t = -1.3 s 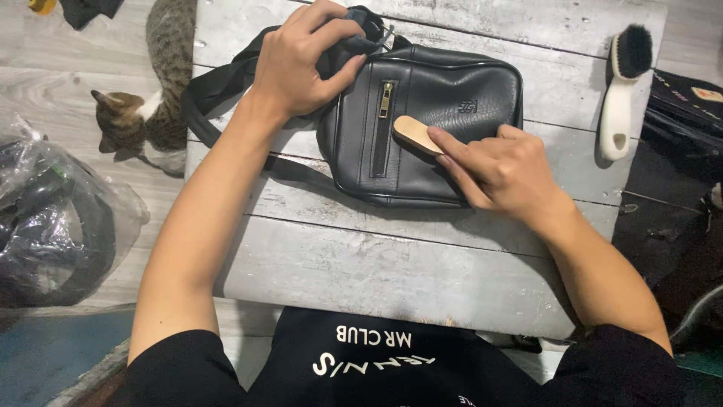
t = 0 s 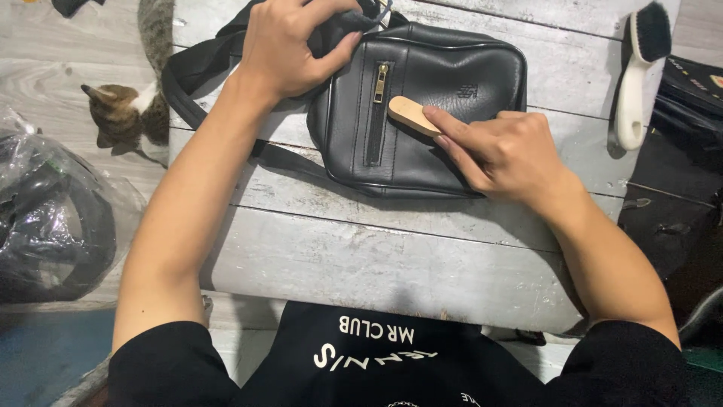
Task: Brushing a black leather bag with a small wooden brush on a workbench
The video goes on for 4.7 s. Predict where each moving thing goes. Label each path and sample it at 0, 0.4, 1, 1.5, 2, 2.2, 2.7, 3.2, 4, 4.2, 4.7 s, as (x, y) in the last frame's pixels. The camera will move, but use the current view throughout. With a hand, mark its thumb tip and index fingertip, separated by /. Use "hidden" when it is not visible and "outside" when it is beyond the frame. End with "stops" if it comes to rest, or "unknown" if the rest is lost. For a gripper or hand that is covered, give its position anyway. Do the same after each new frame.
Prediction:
small wooden brush: (419, 118) (419, 118) (419, 117) (419, 121) (420, 120) (421, 118) (463, 90) (422, 163) (435, 145) (439, 136) (439, 143)
right hand: (443, 138)/(429, 112) (445, 137)/(430, 112) (447, 135)/(432, 109) (446, 139)/(433, 114) (445, 137)/(433, 114) (446, 137)/(434, 113) (484, 120)/(471, 98) (471, 176)/(447, 157) (474, 166)/(453, 149) (475, 159)/(461, 133) (478, 161)/(459, 142)

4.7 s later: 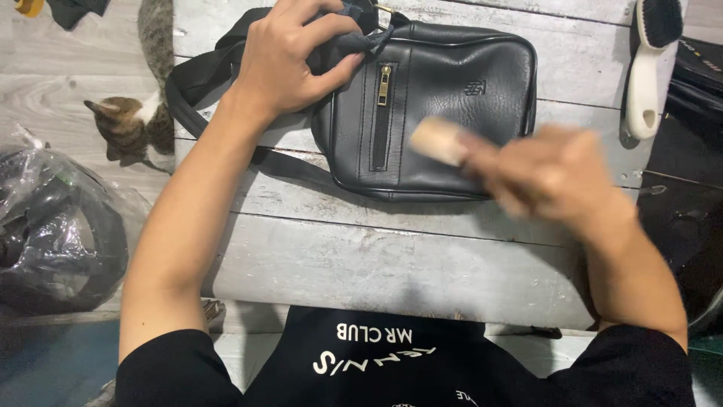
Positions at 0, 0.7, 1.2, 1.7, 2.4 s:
small wooden brush: (445, 144) (440, 176) (519, 76) (511, 83) (473, 67)
right hand: (486, 160)/(466, 142) (493, 202)/(463, 162) (543, 129)/(520, 95) (521, 121)/(514, 80) (521, 78)/(480, 62)

